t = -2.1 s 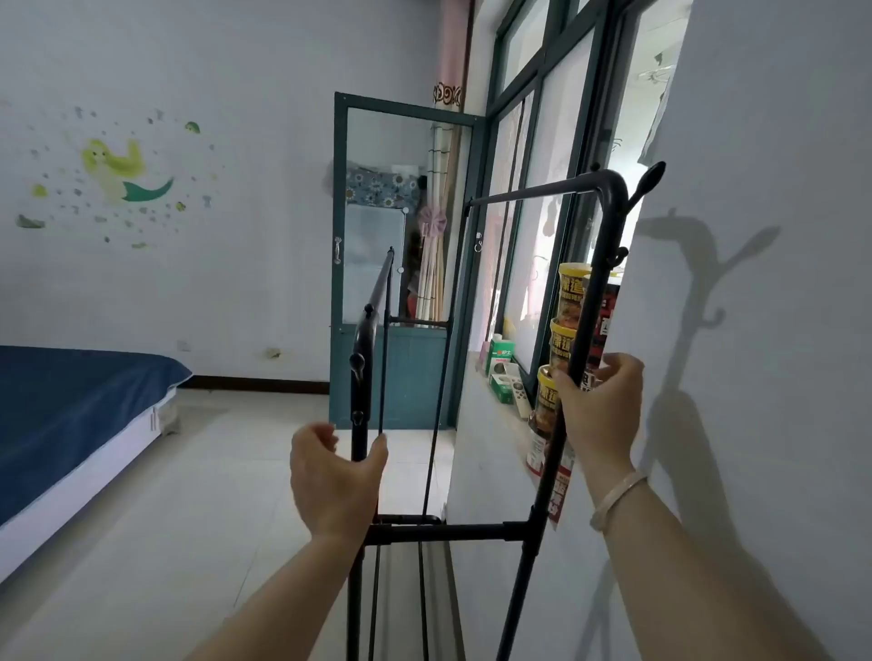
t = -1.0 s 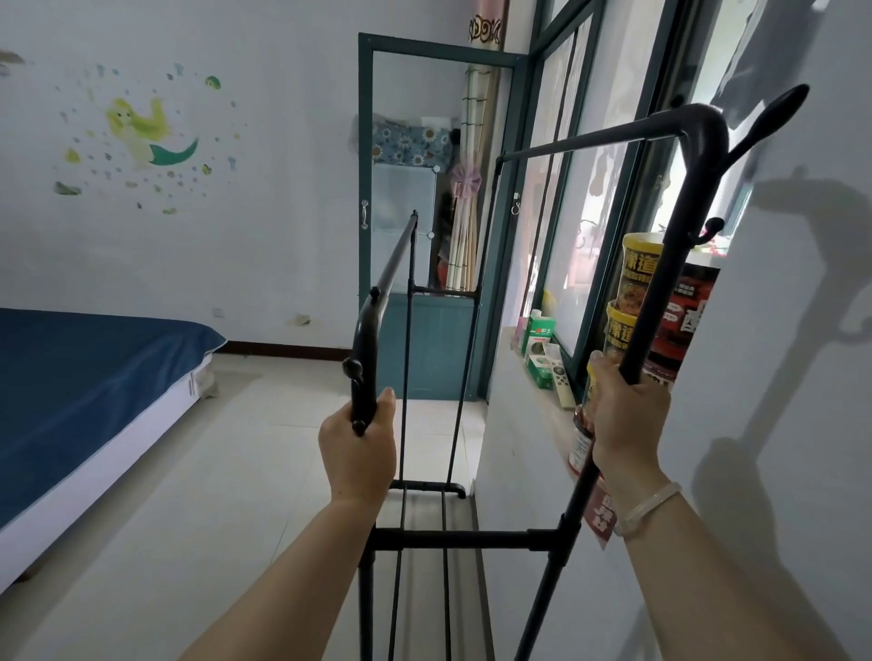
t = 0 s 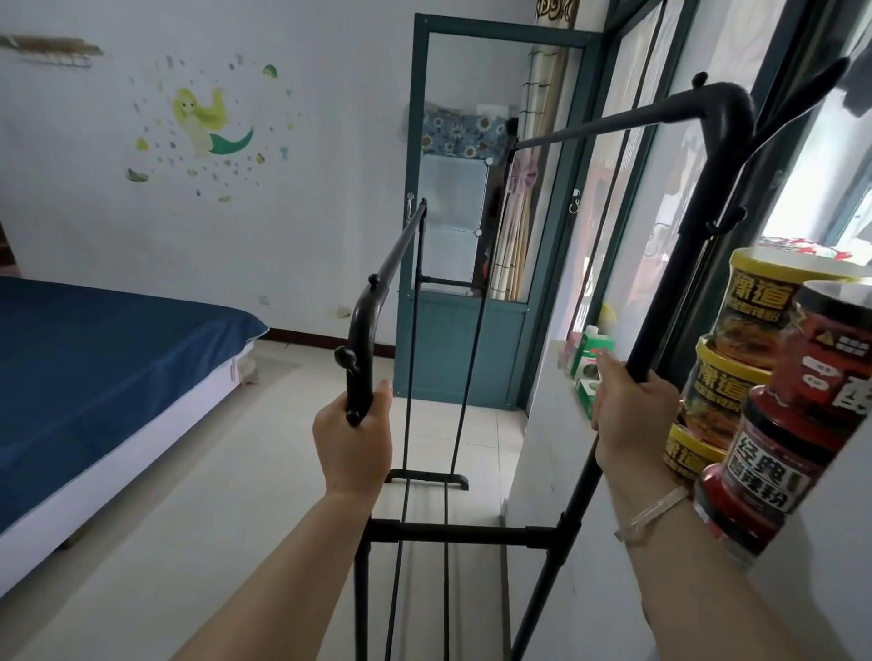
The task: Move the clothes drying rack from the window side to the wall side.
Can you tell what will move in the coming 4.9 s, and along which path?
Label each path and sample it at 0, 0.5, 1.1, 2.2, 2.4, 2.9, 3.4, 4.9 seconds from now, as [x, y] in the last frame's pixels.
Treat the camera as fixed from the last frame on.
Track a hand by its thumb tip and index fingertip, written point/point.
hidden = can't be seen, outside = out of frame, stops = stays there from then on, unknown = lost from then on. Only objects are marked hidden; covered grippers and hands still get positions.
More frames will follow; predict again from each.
black metal clothes drying rack: [461, 534] [456, 478] [414, 417] [398, 334] [384, 324] [374, 306] [382, 286] [391, 255]
left hand: [386, 381]/[387, 428] [393, 351]/[399, 384] [364, 316]/[368, 342] [354, 268]/[355, 287] [342, 262]/[343, 279] [332, 248]/[330, 264] [343, 236]/[345, 251] [360, 218]/[368, 224]
right hand: [597, 350]/[587, 382] [577, 323]/[582, 349] [516, 295]/[523, 314] [456, 246]/[469, 260] [439, 240]/[451, 254] [420, 229]/[431, 244] [416, 219]/[427, 229] [409, 203]/[418, 210]

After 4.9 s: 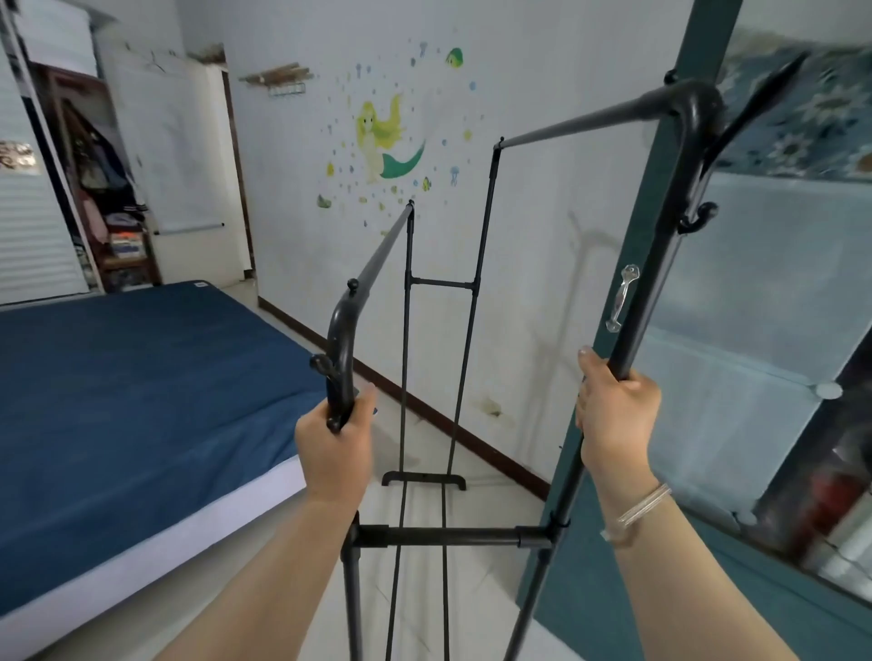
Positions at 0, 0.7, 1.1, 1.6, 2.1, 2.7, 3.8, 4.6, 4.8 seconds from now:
black metal clothes drying rack: [451, 537] [459, 412] [483, 379] [492, 353] [449, 322] [433, 299] [416, 276] [458, 266] [463, 266]
left hand: [372, 387]/[376, 427] [399, 319]/[401, 347] [425, 302]/[424, 326] [442, 285]/[446, 306] [407, 265]/[413, 281] [396, 249]/[401, 263] [385, 235]/[389, 247] [439, 230]/[446, 238] [445, 232]/[452, 238]
right hand: [580, 349]/[607, 383] [542, 287]/[555, 309] [542, 270]/[554, 288] [536, 256]/[549, 273] [490, 239]/[503, 253] [466, 227]/[476, 240] [441, 215]/[451, 225] [476, 213]/[483, 223] [482, 211]/[485, 222]

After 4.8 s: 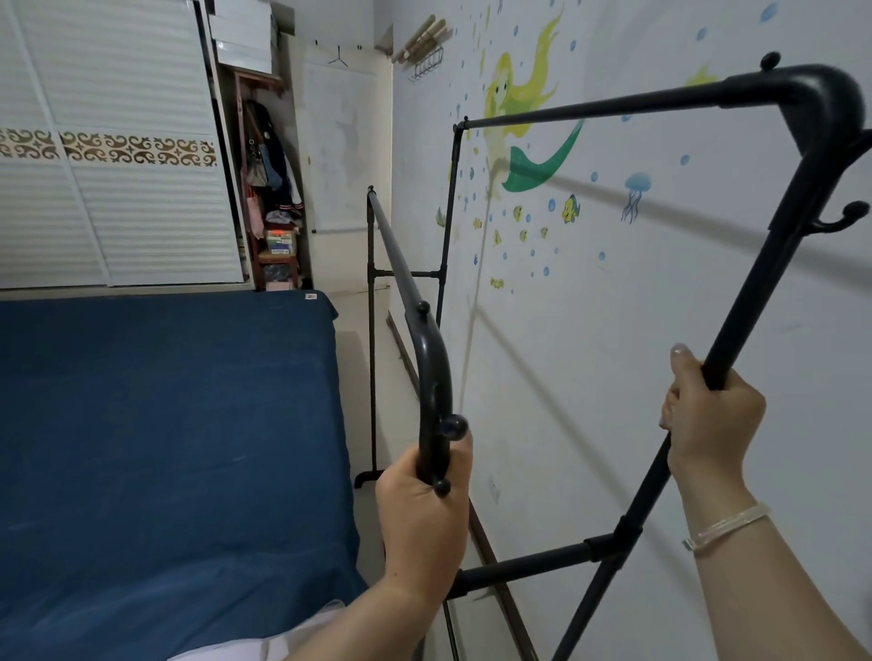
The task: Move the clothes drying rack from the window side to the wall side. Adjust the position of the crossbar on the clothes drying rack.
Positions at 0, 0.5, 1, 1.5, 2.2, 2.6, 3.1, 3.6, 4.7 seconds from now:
black metal clothes drying rack: [531, 564] [551, 572] [335, 252] [380, 253] [454, 265] [401, 227] [441, 247] [453, 246] [457, 249]
left hand: [470, 435]/[476, 487] [532, 486]/[521, 494] [394, 350]/[387, 261] [451, 327]/[473, 290] [550, 337]/[543, 330] [451, 224]/[456, 187] [390, 195]/[365, 193] [406, 204]/[386, 194] [474, 279]/[492, 273]
right hand: [678, 347]/[684, 392] [709, 353]/[756, 347] [435, 244]/[470, 180] [451, 307]/[486, 308] [572, 308]/[571, 360] [427, 234]/[459, 202] [377, 202]/[391, 176] [400, 208]/[406, 210] [507, 307]/[555, 270]

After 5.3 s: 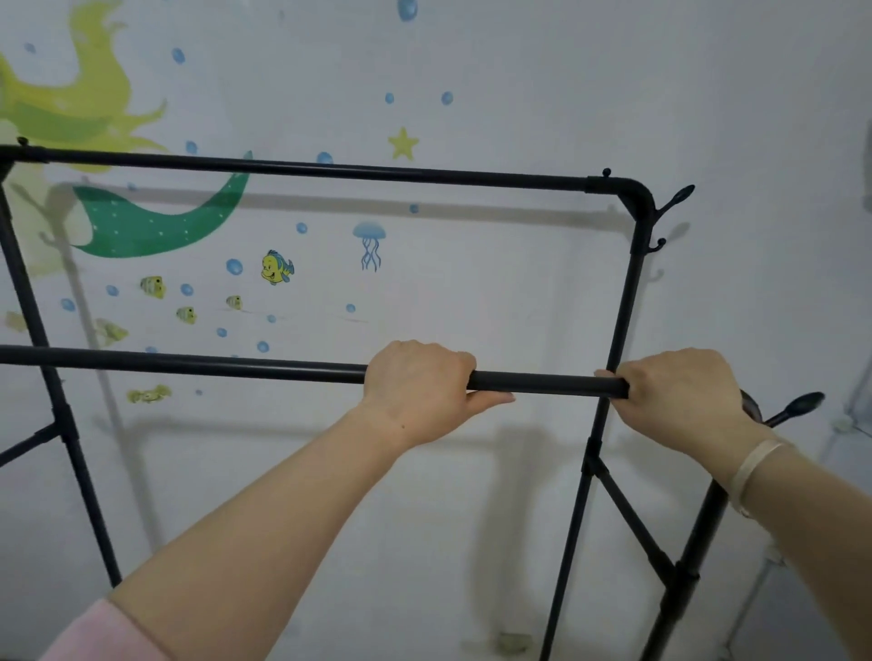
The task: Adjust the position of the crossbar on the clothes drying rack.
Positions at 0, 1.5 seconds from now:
black metal clothes drying rack: [327, 372] [276, 377]
left hand: [511, 392]/[443, 388] [304, 429]/[264, 341]
right hand: [595, 366]/[640, 395] [377, 429]/[426, 346]

